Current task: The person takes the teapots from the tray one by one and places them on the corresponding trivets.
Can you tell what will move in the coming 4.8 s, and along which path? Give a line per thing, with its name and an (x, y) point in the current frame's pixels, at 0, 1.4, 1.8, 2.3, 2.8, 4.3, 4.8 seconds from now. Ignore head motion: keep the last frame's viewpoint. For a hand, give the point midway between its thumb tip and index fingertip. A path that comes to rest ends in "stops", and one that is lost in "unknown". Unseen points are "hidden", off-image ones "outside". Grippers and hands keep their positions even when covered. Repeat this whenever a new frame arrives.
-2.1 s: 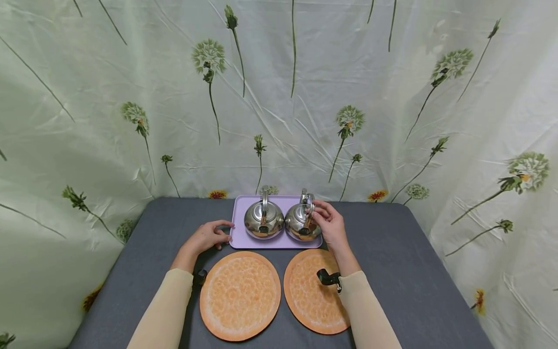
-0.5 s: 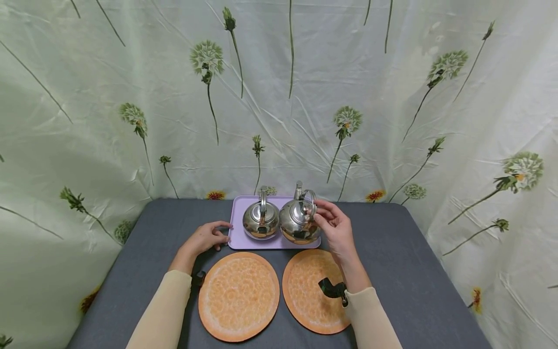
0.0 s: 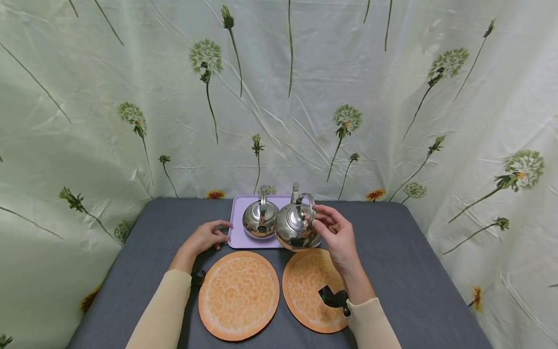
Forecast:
stainless steel teapot: (297, 226) (267, 261) (259, 268) (251, 277) (246, 283) stops
right hand: (311, 214) (282, 251) (269, 259) (257, 267) (248, 275) (247, 278) (276, 251)

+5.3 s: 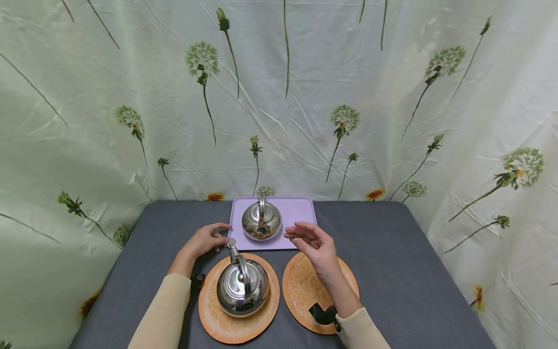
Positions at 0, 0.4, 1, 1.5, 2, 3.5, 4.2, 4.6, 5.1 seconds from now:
right hand: (290, 234) (292, 222) (286, 214) (280, 213) (274, 213) (260, 208) stops

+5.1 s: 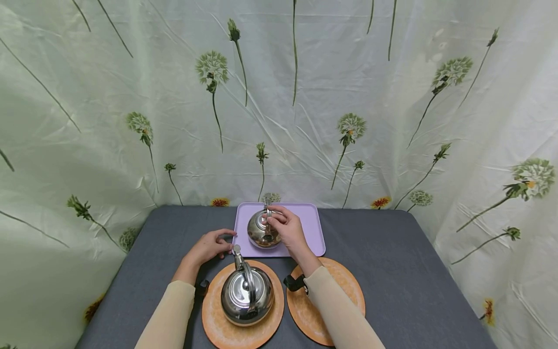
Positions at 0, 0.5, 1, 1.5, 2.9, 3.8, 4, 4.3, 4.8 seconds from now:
stainless steel teapot: (266, 228) (269, 228) (272, 227) (281, 228) (310, 239) (322, 264) (325, 268) (328, 272) (329, 281)
right hand: (264, 213) (269, 213) (273, 214) (284, 215) (317, 227) (332, 255) (334, 258) (337, 263) (339, 273)

